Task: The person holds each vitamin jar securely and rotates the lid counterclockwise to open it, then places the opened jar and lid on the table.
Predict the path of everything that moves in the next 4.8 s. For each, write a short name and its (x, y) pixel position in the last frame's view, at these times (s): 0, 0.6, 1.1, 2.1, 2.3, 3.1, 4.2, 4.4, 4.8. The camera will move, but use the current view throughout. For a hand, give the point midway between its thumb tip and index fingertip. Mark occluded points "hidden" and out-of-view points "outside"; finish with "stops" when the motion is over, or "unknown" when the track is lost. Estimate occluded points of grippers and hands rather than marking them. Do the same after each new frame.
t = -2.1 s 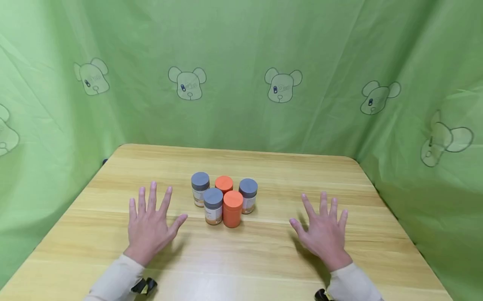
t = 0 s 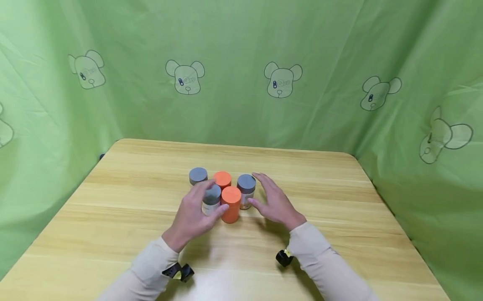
vitamin jar with white label and gray collar: (246, 196) (246, 196) (250, 195) (258, 204) (256, 205) (250, 210) stops
gray jar lid with orange inside: (246, 181) (246, 181) (250, 182) (266, 189) (267, 191) (263, 200) stops
orange vitamin jar: (231, 204) (231, 204) (231, 204) (230, 192) stops
left hand: (234, 193) (258, 218) (260, 217) (261, 209) (261, 207) (267, 210) (263, 213) stops
right hand: (262, 186) (256, 185) (259, 184) (271, 184) (270, 186) (267, 195) stops

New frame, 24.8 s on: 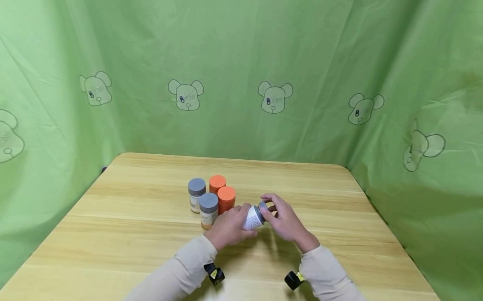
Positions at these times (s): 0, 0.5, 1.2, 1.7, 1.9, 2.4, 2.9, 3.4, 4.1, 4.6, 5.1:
vitamin jar with white label and gray collar: (253, 218) (252, 218) (253, 219) (253, 218) (252, 218) (253, 218) (253, 219) (253, 219) (254, 219) (257, 215) (262, 206)
gray jar lid with orange inside: (263, 210) (263, 210) (264, 209) (265, 210) (265, 210) (265, 210) (265, 210) (266, 211) (270, 208) (280, 208) (285, 212)
left hand: (265, 221) (265, 220) (265, 220) (265, 220) (265, 221) (266, 220) (266, 220) (266, 221) (266, 220) (270, 214) (274, 204)
right hand: (272, 201) (270, 202) (272, 202) (271, 202) (271, 202) (272, 201) (272, 203) (273, 203) (277, 200) (287, 202) (297, 214)

